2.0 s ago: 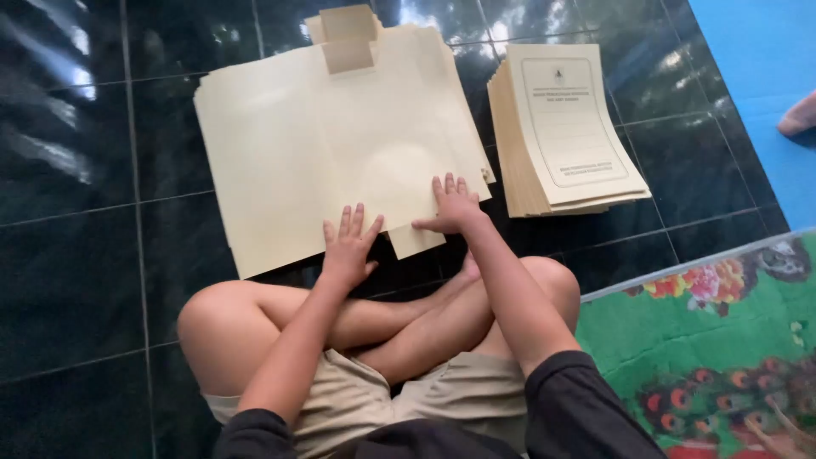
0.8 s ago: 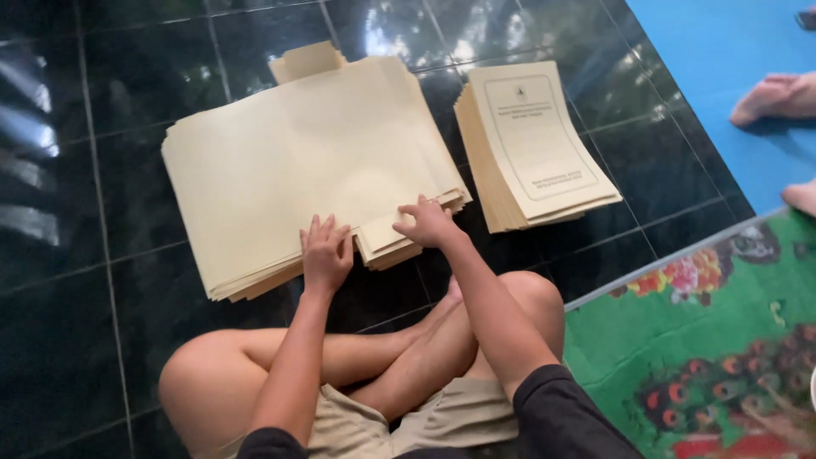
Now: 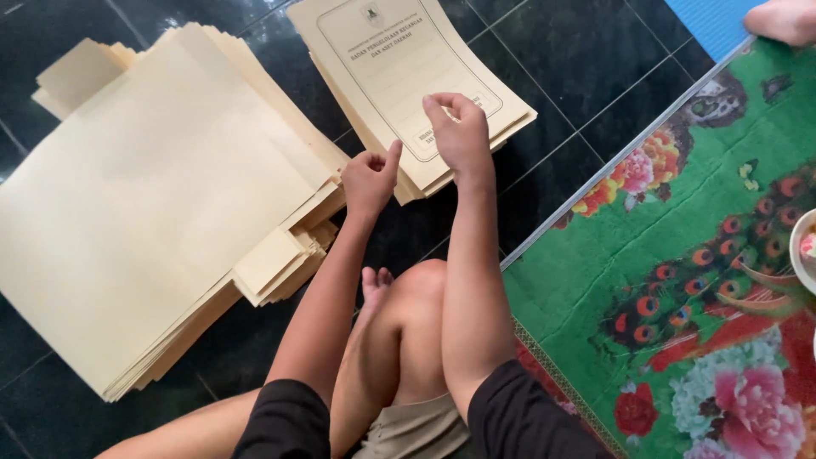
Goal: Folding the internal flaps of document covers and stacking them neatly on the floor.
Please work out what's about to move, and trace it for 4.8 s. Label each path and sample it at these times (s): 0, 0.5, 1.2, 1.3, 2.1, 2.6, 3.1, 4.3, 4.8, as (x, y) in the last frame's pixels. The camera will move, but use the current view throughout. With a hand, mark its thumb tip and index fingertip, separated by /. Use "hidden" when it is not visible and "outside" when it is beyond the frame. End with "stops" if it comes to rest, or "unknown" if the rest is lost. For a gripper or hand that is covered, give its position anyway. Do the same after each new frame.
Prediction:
cream printed document cover: (408, 74) (408, 78) (248, 209) (202, 242) (198, 235) (135, 260) (149, 235) (94, 300) (83, 300)
left hand: (397, 145)/(388, 169) (392, 152)/(388, 169) (220, 274)/(226, 272) (216, 312)/(199, 306) (266, 326)/(173, 303) (265, 323)/(181, 298) (196, 321)/(201, 307) (164, 332)/(211, 302) (206, 321)/(223, 319)
right hand: (422, 98)/(428, 100) (403, 93)/(414, 92) (309, 191)/(338, 167) (307, 218)/(331, 188) (311, 229)/(323, 201) (219, 270)/(211, 253) (214, 226)/(205, 254) (237, 339)/(207, 289) (222, 326)/(195, 296)

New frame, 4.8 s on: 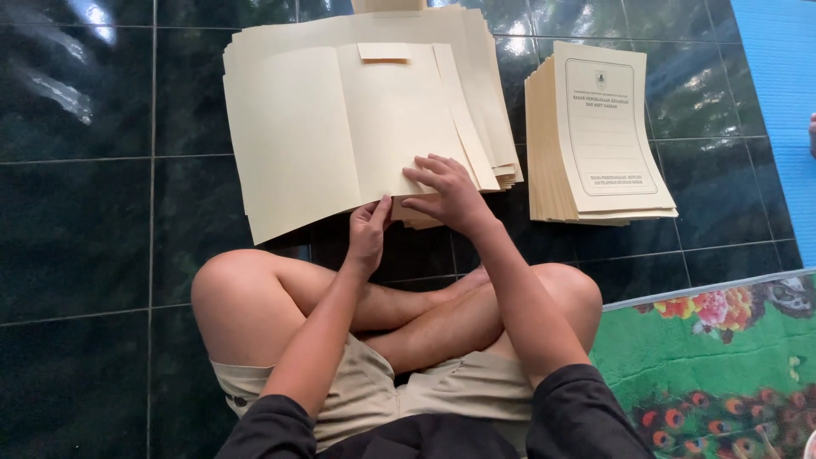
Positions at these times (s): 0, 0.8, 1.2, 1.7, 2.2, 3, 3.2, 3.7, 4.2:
cream printed document cover: (349, 128) (322, 126) (328, 123) (332, 133) (364, 143) (356, 145) (353, 143) (356, 154) (353, 153)
left hand: (387, 198)/(396, 205) (349, 190)/(351, 203) (383, 203)/(367, 221) (418, 220)/(432, 194) (444, 258)/(465, 238) (437, 220)/(432, 191) (407, 207)/(402, 183) (409, 214)/(400, 188) (406, 211)/(397, 189)
right hand: (403, 206)/(402, 173) (465, 173)/(469, 150) (474, 171)/(487, 144) (456, 189)/(445, 166) (497, 141)/(488, 136) (467, 168)/(454, 148) (444, 155)/(433, 139) (394, 116)/(414, 89) (385, 113)/(394, 85)

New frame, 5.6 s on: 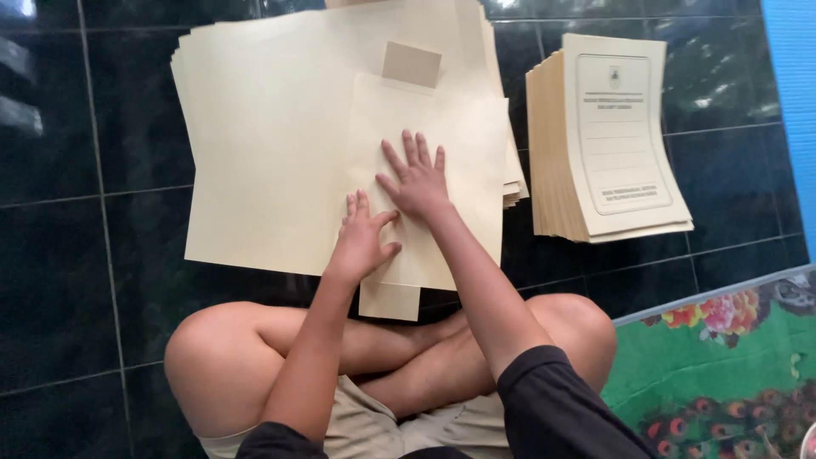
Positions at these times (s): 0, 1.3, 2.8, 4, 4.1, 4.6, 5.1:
cream printed document cover: (347, 172) (345, 122) (319, 117) stops
cream printed document cover: (621, 134) (621, 134) (621, 134) (500, 157) (453, 152) (416, 146) (413, 144)
left hand: (399, 249)/(394, 218) (411, 270)/(391, 231) (568, 223)/(561, 220) (420, 220)/(421, 220) (382, 220)/(380, 223) (409, 261)/(365, 210) (394, 254)/(374, 205)
right hand: (377, 176)/(383, 145) (467, 204)/(466, 190) (649, 212)/(650, 181) (570, 204)/(581, 188) (534, 213)/(548, 193) (471, 229)/(500, 211) (484, 213)/(492, 204)

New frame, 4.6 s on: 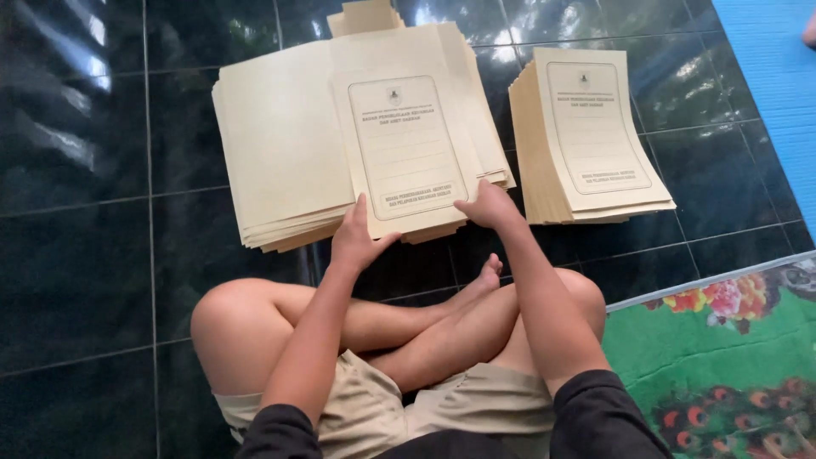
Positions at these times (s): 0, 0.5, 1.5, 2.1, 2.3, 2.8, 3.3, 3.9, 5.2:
cream printed document cover: (405, 145) (401, 144) (370, 137) (357, 139) (359, 138) (361, 134) (353, 137) (354, 140) (315, 149)
left hand: (400, 233)/(360, 192) (387, 230)/(366, 182) (387, 213)/(364, 176) (395, 227)/(379, 197) (394, 229)/(370, 191) (391, 223)/(376, 191) (406, 239)/(381, 196) (401, 222)/(376, 201) (405, 227)/(416, 193)
right hand: (454, 204)/(481, 191) (464, 188)/(472, 182) (413, 208)/(418, 198) (422, 210)/(429, 188) (419, 204)/(425, 188) (426, 238)/(430, 219) (414, 243)/(411, 176) (422, 201)/(447, 181) (437, 199)/(436, 177)

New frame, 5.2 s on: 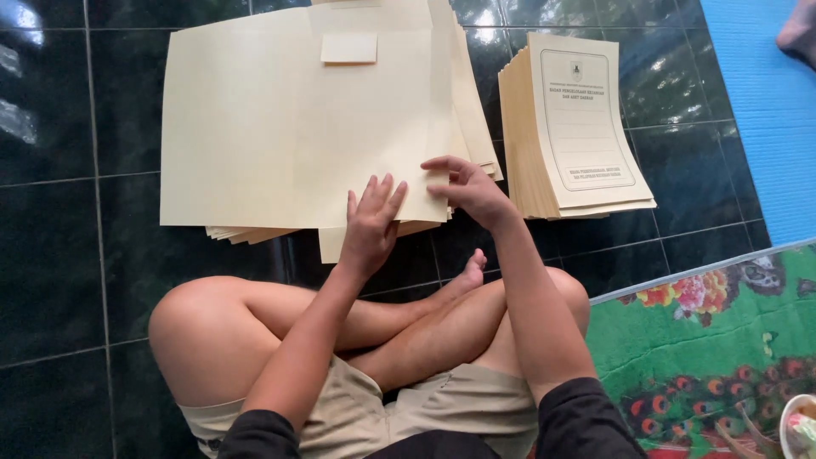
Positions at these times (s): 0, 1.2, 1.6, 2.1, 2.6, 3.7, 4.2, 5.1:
cream printed document cover: (296, 130) (348, 154) (333, 156) (342, 164) (344, 172) (339, 177) (330, 168) (325, 140)
left hand: (395, 220)/(407, 184) (422, 278)/(447, 252) (438, 285)/(450, 240) (417, 253)/(400, 198) (413, 229)/(399, 201) (408, 222)/(397, 202) (403, 222)/(392, 201) (369, 242)/(372, 228)
right hand: (431, 192)/(430, 168) (500, 112)/(502, 113) (452, 159)/(472, 133) (403, 161)/(410, 145) (386, 132)/(410, 118) (373, 113)/(392, 95) (414, 153)/(440, 135) (473, 193)/(472, 162)

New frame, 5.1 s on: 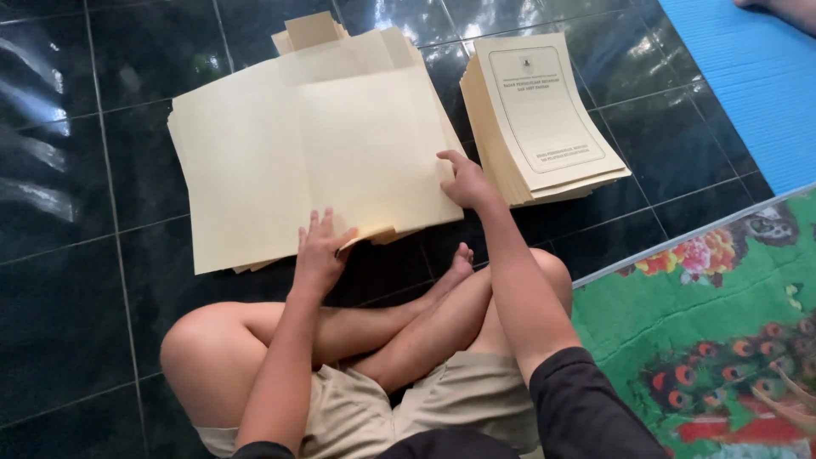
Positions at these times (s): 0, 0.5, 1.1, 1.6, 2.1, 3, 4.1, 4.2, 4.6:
cream printed document cover: (309, 163) (290, 151) (273, 152) (273, 152) (273, 152) (273, 152) (273, 152) (273, 152) hidden
cream printed document cover: (543, 110) (543, 110) (543, 110) (543, 110) (525, 106) (363, 168) (354, 161) (331, 162) (306, 170)
left hand: (354, 245)/(356, 233) (357, 236)/(359, 208) (401, 204)/(394, 190) (512, 153)/(492, 177) (492, 161)/(485, 172) (316, 238)/(307, 222) (328, 233)/(334, 230) (313, 231)/(326, 229) (323, 238)/(340, 249)
right hand: (446, 186)/(441, 157) (424, 211)/(428, 189) (437, 161)/(442, 141) (551, 114)/(545, 113) (536, 114)/(529, 119) (408, 187)/(433, 173) (388, 166)/(367, 168) (372, 196)/(367, 181) (375, 218)/(376, 199)

